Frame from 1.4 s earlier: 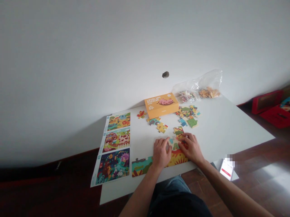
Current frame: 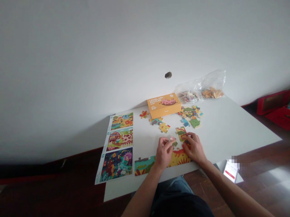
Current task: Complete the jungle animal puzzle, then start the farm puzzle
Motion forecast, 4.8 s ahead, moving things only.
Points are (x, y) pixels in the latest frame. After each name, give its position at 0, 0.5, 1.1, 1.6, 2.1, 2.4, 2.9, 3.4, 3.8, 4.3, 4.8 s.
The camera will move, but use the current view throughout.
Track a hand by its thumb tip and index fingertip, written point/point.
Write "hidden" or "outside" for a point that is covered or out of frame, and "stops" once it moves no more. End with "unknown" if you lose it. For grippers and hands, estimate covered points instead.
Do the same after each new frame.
cream and green puzzle piece: (174, 143) (157, 134) (156, 130) stops
red lion face puzzle piece: (144, 115) (144, 115) (144, 115) (146, 134) (162, 139) (175, 145) stops
left hand: (172, 146)/(175, 140) (163, 141)/(164, 137) (144, 119)/(146, 115) (147, 139)/(147, 137) (157, 139)/(159, 139) (171, 145)/(173, 143) (172, 146)/(172, 146) (172, 147)/(172, 146) (172, 147)/(172, 146) (171, 147)/(171, 147) (172, 146)/(175, 145)
right hand: (186, 144)/(182, 139) (185, 144)/(182, 140) (185, 143)/(183, 141) (186, 143)/(183, 142) (183, 143)/(182, 141) (183, 144)/(181, 143) (183, 142)/(183, 143) (184, 143)/(183, 143) (183, 142)/(183, 143) (184, 142)/(184, 141) (181, 158)/(177, 147)

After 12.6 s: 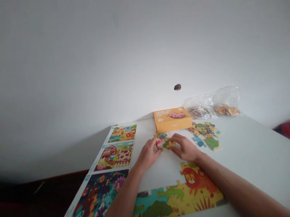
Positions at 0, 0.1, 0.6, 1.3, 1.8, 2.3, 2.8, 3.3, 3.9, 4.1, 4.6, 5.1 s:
cream and green puzzle piece: (166, 145) (166, 146) (168, 147) (168, 148) (166, 149) (157, 144) stops
yellow puzzle piece: (171, 145) (171, 145) (171, 145) (171, 145) (171, 145) (170, 145) (172, 147) (170, 156) (174, 169) (178, 175) stops
left hand: (161, 151)/(161, 143) (162, 148)/(162, 145) (162, 150)/(165, 140) (165, 151)/(165, 147) (165, 151)/(163, 157) (156, 146)/(157, 140) (162, 147)/(162, 140) (163, 150)/(168, 147) (170, 161)/(171, 161) (172, 167)/(171, 166) (173, 173)/(170, 165) (175, 180)/(173, 163)
right hand: (171, 148)/(169, 144) (171, 146)/(171, 148) (171, 144)/(176, 150) (172, 150)/(176, 153) (172, 147)/(174, 150) (172, 150)/(173, 142) (171, 146)/(176, 144) (172, 147)/(174, 153) (174, 162)/(179, 162) (177, 168)/(183, 166) (178, 168)/(179, 164) (179, 179)/(183, 167)

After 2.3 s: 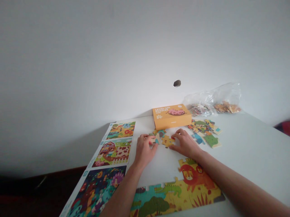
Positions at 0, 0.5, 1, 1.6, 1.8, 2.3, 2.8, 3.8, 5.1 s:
yellow puzzle piece: (168, 142) (169, 144) (167, 153) (171, 166) (174, 171) (174, 172) (174, 173) (173, 170) (174, 168)
left hand: (154, 143)/(155, 137) (160, 144)/(160, 136) (161, 146)/(166, 144) (167, 157)/(168, 158) (170, 164)/(169, 163) (170, 170)/(168, 162) (173, 176)/(171, 160) (169, 158)/(169, 159) (158, 142)/(157, 139)
right hand: (171, 147)/(171, 139) (169, 142)/(174, 140) (170, 144)/(172, 150) (171, 159)/(176, 159) (175, 164)/(180, 163) (175, 165)/(177, 161) (177, 176)/(181, 164) (172, 158)/(180, 153) outside

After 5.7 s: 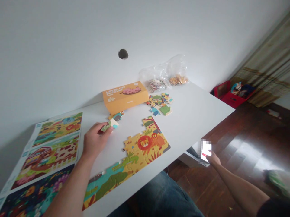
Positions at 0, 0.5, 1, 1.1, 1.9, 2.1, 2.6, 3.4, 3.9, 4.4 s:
cream and green puzzle piece: (110, 125) (110, 126) (112, 126) (113, 126) (113, 125) (113, 127) (112, 124) (115, 125) (121, 124) (108, 144)
left hand: (112, 127)/(110, 125) (111, 127)/(109, 125) (111, 126)/(109, 120) (111, 126)/(108, 121) (116, 132)/(111, 118) (114, 131)/(111, 118) (111, 128)/(110, 120) (112, 128)/(110, 129) (112, 146)/(113, 136) outside/(109, 177)
right hand: (208, 157)/(209, 151) (208, 150)/(208, 149) (184, 120)/(200, 131) (145, 121)/(155, 124) (120, 120)/(128, 125) (122, 121)/(126, 128) (125, 125)/(126, 129) (124, 124)/(129, 128) (126, 122)/(129, 124) (117, 140)/(119, 146)

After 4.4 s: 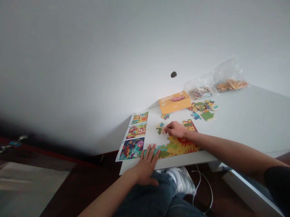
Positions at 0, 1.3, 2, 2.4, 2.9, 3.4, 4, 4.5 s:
cream and green puzzle piece: (161, 128) (160, 138) (160, 139) (161, 132) (169, 123) stops
orange puzzle box: (175, 102) (175, 102) (175, 102) (175, 102) (175, 102) (174, 102) (170, 103) (166, 104)
left hand: (157, 185)/(160, 150) (155, 139)/(158, 135) (164, 149)/(157, 133) (164, 150)/(157, 133) (165, 152)/(168, 144) (167, 153)/(169, 143) stops
right hand: (165, 128)/(166, 133) (164, 135)/(163, 133) (164, 137)/(163, 135) (164, 130)/(164, 129) (172, 119)/(173, 119) (183, 108)/(187, 103) (184, 116)/(189, 111) (182, 106)/(182, 103)

